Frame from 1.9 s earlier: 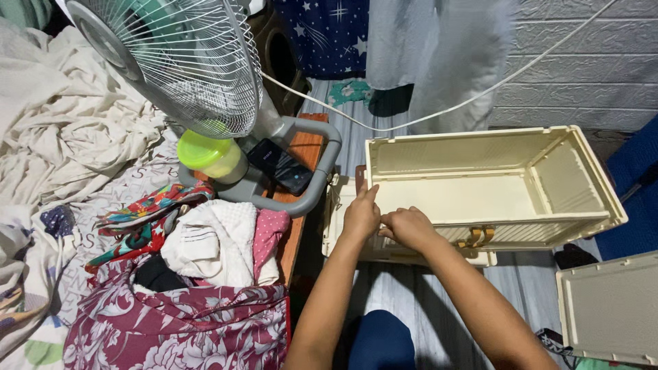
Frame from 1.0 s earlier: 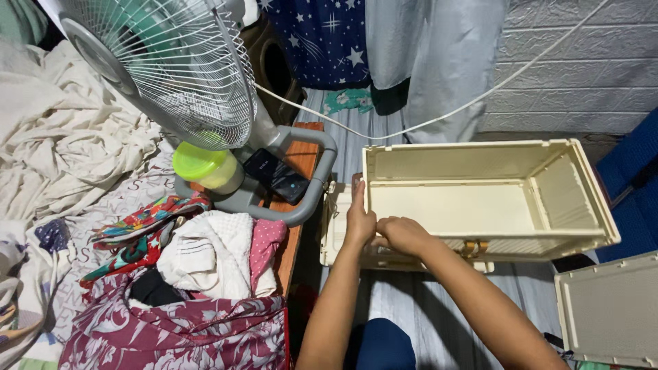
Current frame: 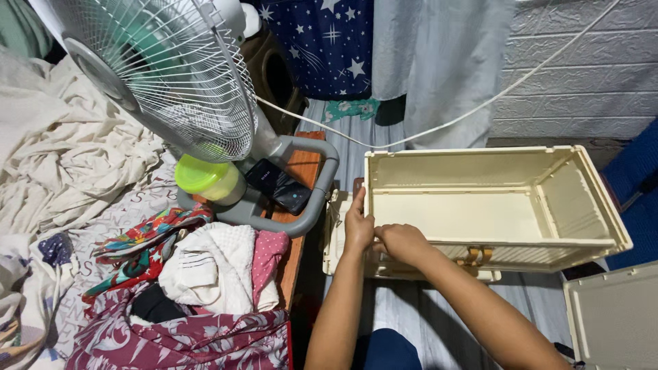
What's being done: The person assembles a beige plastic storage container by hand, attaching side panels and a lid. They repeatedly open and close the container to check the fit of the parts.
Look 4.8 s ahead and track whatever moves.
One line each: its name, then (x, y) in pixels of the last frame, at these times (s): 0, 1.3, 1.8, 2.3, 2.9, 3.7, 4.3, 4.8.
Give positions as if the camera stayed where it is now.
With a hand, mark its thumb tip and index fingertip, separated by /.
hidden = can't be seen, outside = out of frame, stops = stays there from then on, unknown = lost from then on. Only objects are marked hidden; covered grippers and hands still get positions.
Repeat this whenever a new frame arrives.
beige folding storage container: (483, 212) (488, 213) (488, 219) (484, 226) (485, 225) (483, 237) (450, 233) (441, 222)
left hand: (371, 217)/(364, 187) (376, 205)/(369, 177) (374, 190)/(373, 161) (374, 169)/(368, 161) (369, 162)/(367, 168) (366, 165)/(362, 167) (350, 173)/(345, 163) (445, 170)/(447, 153)
right hand: (375, 250)/(380, 238) (380, 233)/(392, 229) (387, 255)/(388, 248) (382, 173)/(383, 151) (388, 167)/(384, 165) (427, 185)/(418, 172) (465, 176)/(471, 175) (497, 183)/(507, 165)

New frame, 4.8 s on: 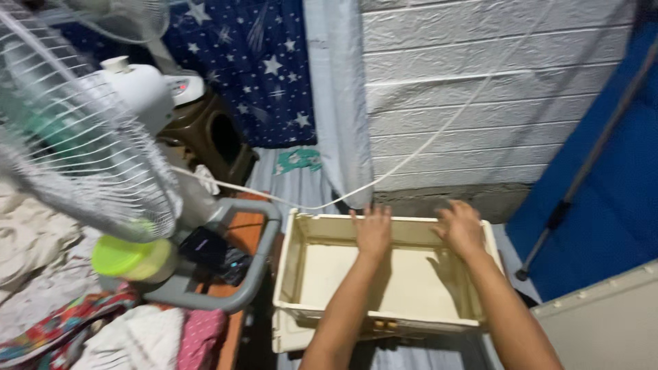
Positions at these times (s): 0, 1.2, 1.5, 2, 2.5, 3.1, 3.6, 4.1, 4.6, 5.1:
beige folding storage container: (389, 272) (385, 274) (387, 277) (391, 278) (389, 279) (391, 277) (405, 271) (400, 274) (406, 272) (408, 274)
left hand: (386, 221)/(386, 205) (449, 289)/(445, 275) (457, 296)/(453, 277) (455, 326)/(462, 300) (440, 305)/(436, 281) (302, 272)/(295, 256) (298, 248)/(298, 244) (302, 270)/(297, 235) (300, 272)/(292, 239) (301, 274)/(293, 243)
right hand: (434, 229)/(440, 212) (487, 226)/(483, 205) (486, 224)/(480, 204) (480, 225)/(480, 202) (488, 253)/(475, 226) (468, 227)/(464, 213) (329, 298)/(329, 271) (310, 293)/(327, 285) stops

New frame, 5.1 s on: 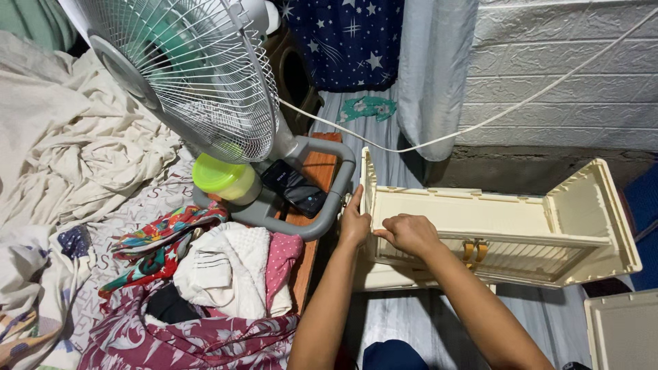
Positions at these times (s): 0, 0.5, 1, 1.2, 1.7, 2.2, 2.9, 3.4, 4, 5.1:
left hand: (366, 218)/(360, 187) (369, 206)/(359, 187) (368, 209)/(360, 191) (368, 203)/(359, 188) (368, 198)/(357, 184) (370, 203)/(359, 186) (380, 233)/(384, 209) (390, 251)/(387, 230) (396, 262)/(391, 239) (401, 272)/(397, 256)
right hand: (376, 234)/(389, 231) (367, 249)/(374, 235) (371, 253)/(379, 241) (371, 250)/(377, 241) (366, 248)/(376, 238) (370, 254)/(377, 242) (380, 238)/(378, 228) (393, 254)/(393, 243) (405, 255)/(410, 248) (400, 235)/(407, 232)

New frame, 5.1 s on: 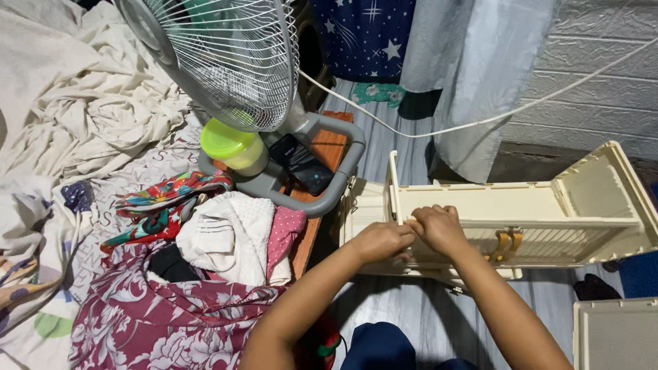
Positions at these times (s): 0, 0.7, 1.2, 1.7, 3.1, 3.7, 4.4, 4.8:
beige folding storage container: (506, 218) (507, 228) (499, 233) (502, 250) (479, 253) (472, 251) (475, 257) (443, 242)
left hand: (407, 259)/(404, 243) (398, 237)/(398, 220) (375, 211)/(386, 201) (396, 194)/(400, 184) (451, 237)/(457, 218) (447, 265)/(456, 240) (400, 229)/(376, 214) (369, 250)/(345, 241)
right hand: (409, 223)/(416, 221) (413, 242)/(414, 233) (460, 258)/(450, 246) (458, 275)/(449, 254) (604, 265)/(621, 245) (495, 246)/(516, 227) (551, 275)/(561, 279) (525, 238)/(540, 231)

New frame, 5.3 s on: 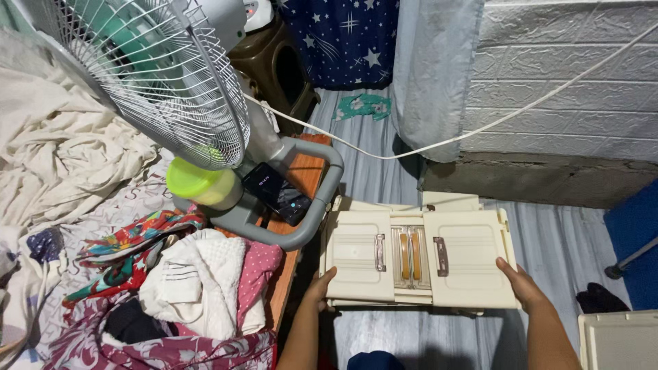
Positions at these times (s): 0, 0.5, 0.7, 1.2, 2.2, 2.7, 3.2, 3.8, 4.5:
beige folding storage container: (413, 257) (426, 241) (417, 237) (421, 232) (420, 236) (424, 240) (430, 244) stops
beige plastic lid: (622, 343) (622, 343) (622, 343) (622, 343) (622, 343) (622, 343) (622, 343) outside outside
left hand: (335, 269)/(324, 270) (346, 226)/(349, 230) (339, 222)/(350, 234) (362, 251)/(357, 253) (424, 281)/(432, 256) (429, 292)/(436, 263) (421, 281)/(397, 247) outside/(630, 321) outside
right hand: (495, 257)/(501, 260) (506, 258)/(507, 265) (495, 256)/(503, 264) (522, 271)/(495, 269) (488, 288)/(494, 281) (539, 252)/(551, 240) (535, 271)/(515, 254) outside outside

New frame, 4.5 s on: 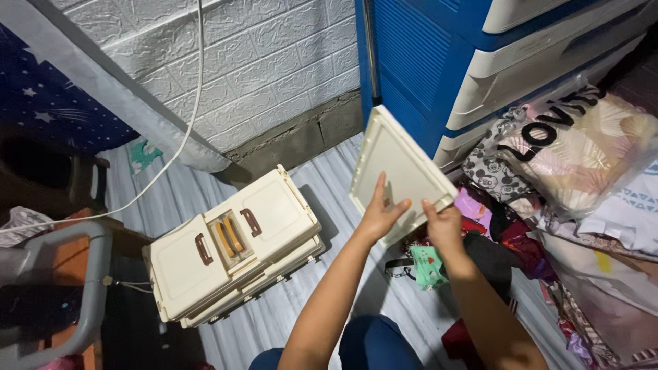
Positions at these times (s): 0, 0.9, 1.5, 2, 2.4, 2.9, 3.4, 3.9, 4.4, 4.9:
beige plastic lid: (399, 175) (415, 183) (427, 176) (419, 173) (403, 199) stops
left hand: (410, 200)/(381, 168) (446, 198)/(419, 171) (436, 214)/(414, 189) (376, 220)/(353, 192) (266, 255)/(240, 232) (242, 276)/(234, 256) (245, 269)/(244, 263) (219, 283)/(220, 260) (201, 299)/(176, 285) (212, 289)/(182, 281)
right hand: (424, 202)/(424, 199) (441, 201)/(444, 200) (450, 188)/(479, 176) (403, 193)/(426, 171) (289, 240)/(284, 224) (265, 265)/(257, 247) (278, 256)/(270, 249) (297, 228)/(296, 209) (309, 202)/(317, 194) (315, 206)/(318, 199)

